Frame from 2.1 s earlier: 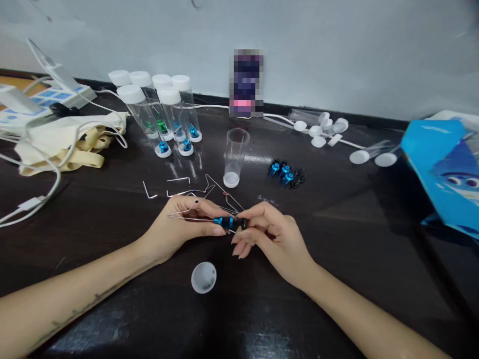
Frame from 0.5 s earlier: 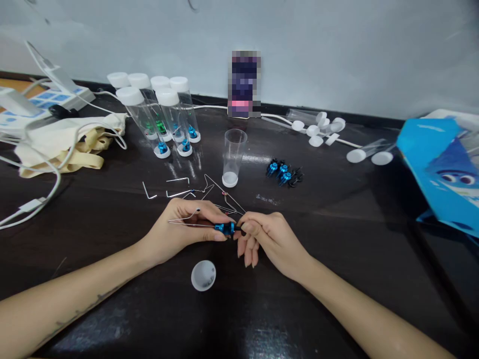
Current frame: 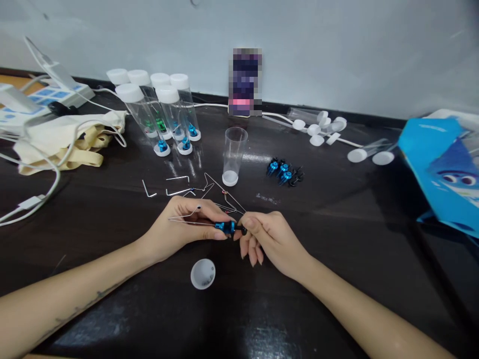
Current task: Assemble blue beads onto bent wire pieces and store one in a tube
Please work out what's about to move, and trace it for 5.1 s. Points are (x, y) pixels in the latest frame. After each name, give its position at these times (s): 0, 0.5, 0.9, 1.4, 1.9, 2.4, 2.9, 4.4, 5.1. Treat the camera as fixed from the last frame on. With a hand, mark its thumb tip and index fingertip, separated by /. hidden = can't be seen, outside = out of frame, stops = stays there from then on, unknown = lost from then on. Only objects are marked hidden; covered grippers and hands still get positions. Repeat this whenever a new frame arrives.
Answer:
blue and black bead assembly on bent wire: (228, 227) (228, 226) (229, 223) (228, 225) (228, 225) (228, 228) (230, 230) (227, 223) (225, 214)
left hand: (225, 238)/(229, 222) (226, 236)/(228, 220) (226, 233)/(228, 219) (226, 235)/(228, 219) (225, 236)/(228, 219) (225, 239)/(231, 221) (227, 240)/(230, 223) (225, 233)/(225, 217) (225, 220)/(221, 207)
right hand: (241, 216)/(239, 240) (239, 221)/(239, 238) (234, 232)/(238, 224) (234, 233)/(247, 225) (235, 231)/(245, 226) (238, 225)/(241, 230) (240, 219)/(243, 241) (238, 226)/(238, 232) (264, 217)/(241, 205)

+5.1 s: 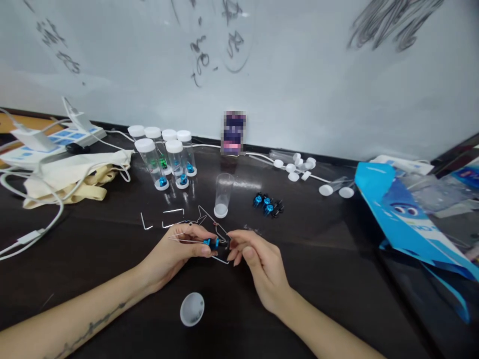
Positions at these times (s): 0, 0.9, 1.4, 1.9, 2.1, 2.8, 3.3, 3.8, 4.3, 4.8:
right hand: (246, 247)/(228, 237) (246, 251)/(226, 241) (248, 249)/(227, 240) (247, 249)/(227, 240) (247, 249)/(227, 241) (247, 248)/(227, 240) (247, 247)/(227, 238) (246, 247)/(227, 237) (238, 244)/(226, 251) (223, 255)/(226, 260)

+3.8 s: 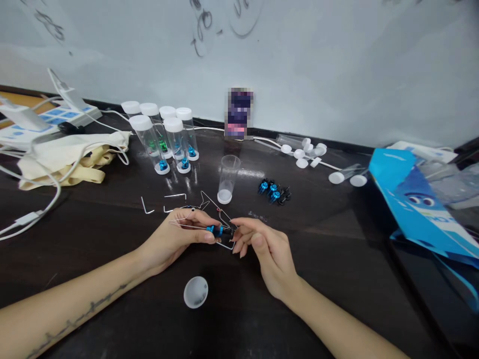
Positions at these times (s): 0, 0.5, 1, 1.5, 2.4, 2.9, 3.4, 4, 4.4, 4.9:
left hand: (217, 239)/(216, 225) (218, 241)/(217, 228) (218, 244)/(218, 231) (218, 246)/(218, 232) stops
right hand: (253, 234)/(232, 223) (244, 231)/(230, 238) (228, 242)/(231, 247) (229, 246)/(227, 242) (230, 243)/(229, 243) (225, 247)/(229, 246) (227, 243)/(232, 256) (224, 248)/(232, 253) stops

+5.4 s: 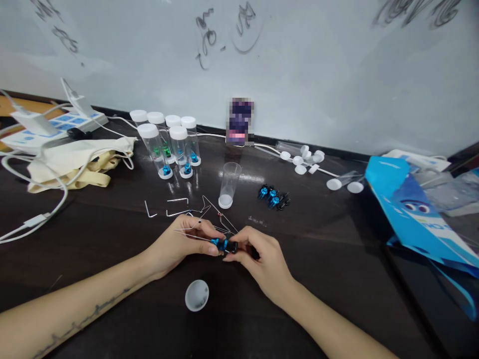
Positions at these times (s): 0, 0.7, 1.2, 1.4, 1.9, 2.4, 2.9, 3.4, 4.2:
blue and black bead assembly on bent wire: (223, 245) (223, 245) (222, 247) (223, 245) (220, 238) stops
left hand: (220, 253)/(220, 240) (220, 253)/(220, 239) (219, 255)/(221, 240) (219, 254)/(221, 238) (218, 244)/(218, 231) (219, 244)/(219, 230) (217, 243)/(216, 229) (223, 246)/(220, 231) (218, 243)/(219, 228)
right hand: (225, 254)/(231, 251) (224, 255)/(231, 251) (224, 253)/(232, 263) (223, 253)/(229, 254) (229, 245)/(229, 235) (229, 249)/(229, 238) (230, 241)/(227, 231) (232, 240)/(232, 242) (226, 242)/(231, 237)

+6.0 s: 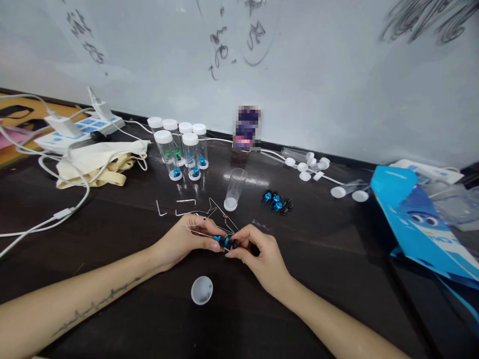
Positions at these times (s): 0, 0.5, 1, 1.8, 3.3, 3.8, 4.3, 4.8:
right hand: (226, 250)/(233, 248) (225, 250)/(233, 246) (230, 243)/(233, 255) (236, 236)/(235, 248) (228, 245)/(233, 245) (229, 244)/(235, 251) (225, 249)/(232, 248) (233, 239)/(233, 260)

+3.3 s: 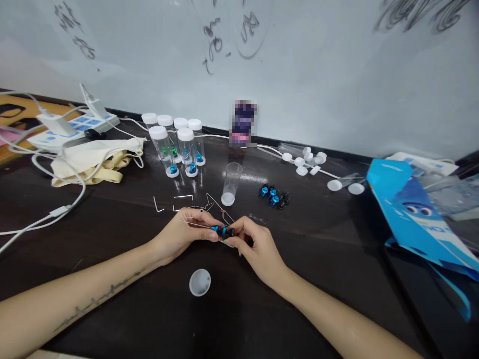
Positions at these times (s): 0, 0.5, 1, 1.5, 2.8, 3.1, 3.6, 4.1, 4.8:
right hand: (225, 238)/(230, 238) (226, 237)/(232, 244) (221, 242)/(229, 241) (229, 232)/(230, 253) (229, 235)/(227, 231) (228, 235)/(226, 233) (232, 230)/(225, 234) (240, 226)/(228, 227) (240, 225)/(227, 229)

